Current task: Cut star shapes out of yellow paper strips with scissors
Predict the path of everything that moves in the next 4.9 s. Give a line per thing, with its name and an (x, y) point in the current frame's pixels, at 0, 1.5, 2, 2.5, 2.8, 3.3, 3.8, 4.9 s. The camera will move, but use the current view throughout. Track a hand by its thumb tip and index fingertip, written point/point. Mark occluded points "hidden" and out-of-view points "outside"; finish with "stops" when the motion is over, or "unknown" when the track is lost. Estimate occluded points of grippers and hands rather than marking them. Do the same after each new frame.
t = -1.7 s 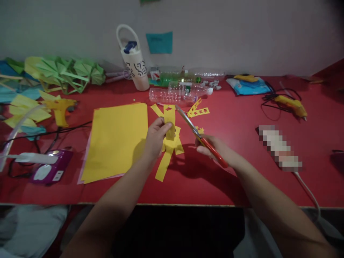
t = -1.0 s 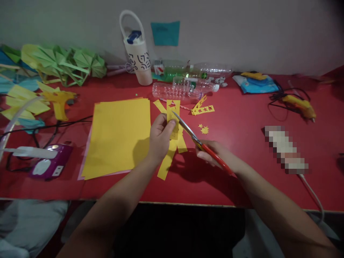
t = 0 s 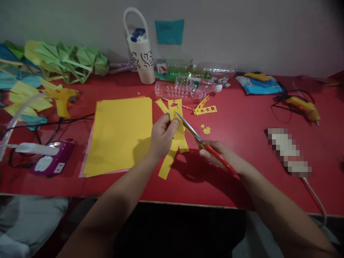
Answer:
left hand: (179, 120)/(171, 129) (178, 120)/(174, 128) (177, 121)/(173, 128) (175, 120)/(171, 122) (174, 120)/(172, 122) (172, 121)/(170, 125) (176, 120)/(171, 127) (175, 119)/(169, 127)
right hand: (194, 153)/(208, 156) (191, 153)/(204, 156) (191, 152)/(204, 156) (196, 151)/(206, 155) (198, 153)/(207, 157) (196, 154)/(208, 158) (195, 152)/(203, 159) (192, 152)/(202, 160)

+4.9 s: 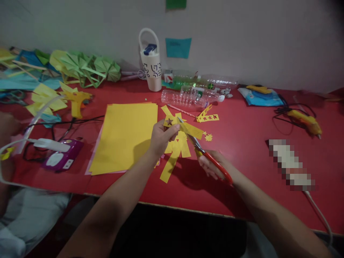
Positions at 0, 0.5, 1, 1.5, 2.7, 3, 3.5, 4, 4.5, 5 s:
yellow paper strip: (183, 127) (178, 123) (176, 115) (176, 118) (177, 120) (176, 119) (175, 120) (174, 122) (175, 120) (176, 125)
left hand: (180, 125)/(173, 132) (183, 125)/(178, 126) (177, 120)/(175, 123) (178, 122)/(173, 126) (178, 124)/(175, 126) (178, 124)/(176, 126) (177, 124)/(173, 127) (176, 125)/(173, 127) (177, 125)/(173, 127) (179, 124)/(172, 130)

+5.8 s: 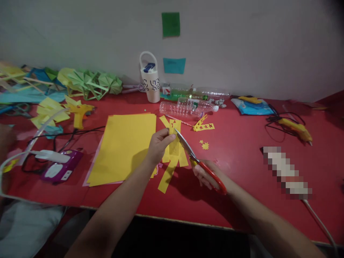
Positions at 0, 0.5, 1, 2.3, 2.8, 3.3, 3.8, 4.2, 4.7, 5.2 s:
yellow paper strip: (174, 137) (175, 137) (174, 138) (172, 128) (167, 130) stops
left hand: (177, 136)/(170, 142) (177, 136)/(175, 140) (176, 137)/(173, 141) (174, 130)/(176, 136) (171, 131)/(170, 136) (171, 133)/(169, 137) (171, 134)/(169, 137) (170, 134)/(169, 137) (169, 133)/(169, 138) (174, 133)/(172, 140)

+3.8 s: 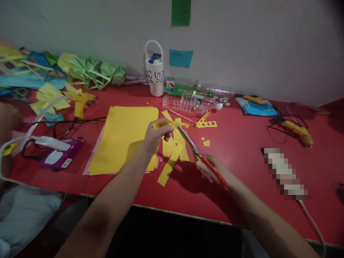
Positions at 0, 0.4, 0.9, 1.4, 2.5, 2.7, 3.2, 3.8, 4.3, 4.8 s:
left hand: (174, 128)/(172, 130) (173, 128)/(172, 131) (173, 126)/(172, 132) (177, 127)/(174, 133) (175, 129)/(173, 135) (175, 129)/(173, 135) (175, 128)/(173, 134) (174, 128)/(172, 135) (177, 126)/(176, 135) (180, 127)/(177, 138)

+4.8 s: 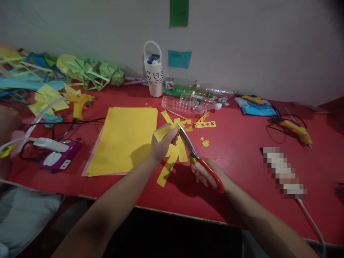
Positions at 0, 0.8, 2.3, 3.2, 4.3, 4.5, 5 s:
yellow paper strip: (169, 130) (168, 130) (169, 118) (168, 118) (176, 115) stops
left hand: (179, 127)/(175, 138) (176, 128)/(176, 137) (173, 129)/(173, 126) (172, 129)/(172, 129) (172, 127)/(169, 132) stops

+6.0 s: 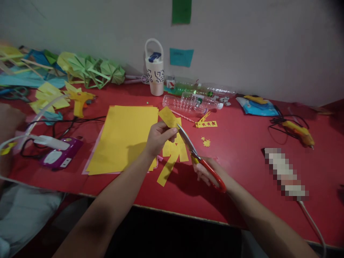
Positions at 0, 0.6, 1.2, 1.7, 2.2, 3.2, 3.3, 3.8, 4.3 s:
yellow paper strip: (169, 118) (169, 119) (169, 119) (178, 115) (183, 119) (184, 122) (184, 122) (185, 122) (186, 124)
left hand: (177, 130)/(176, 132) (179, 129)/(176, 134) (178, 130)/(177, 133) (174, 126)/(171, 129) (174, 126)/(171, 128) (174, 127)/(171, 129) stops

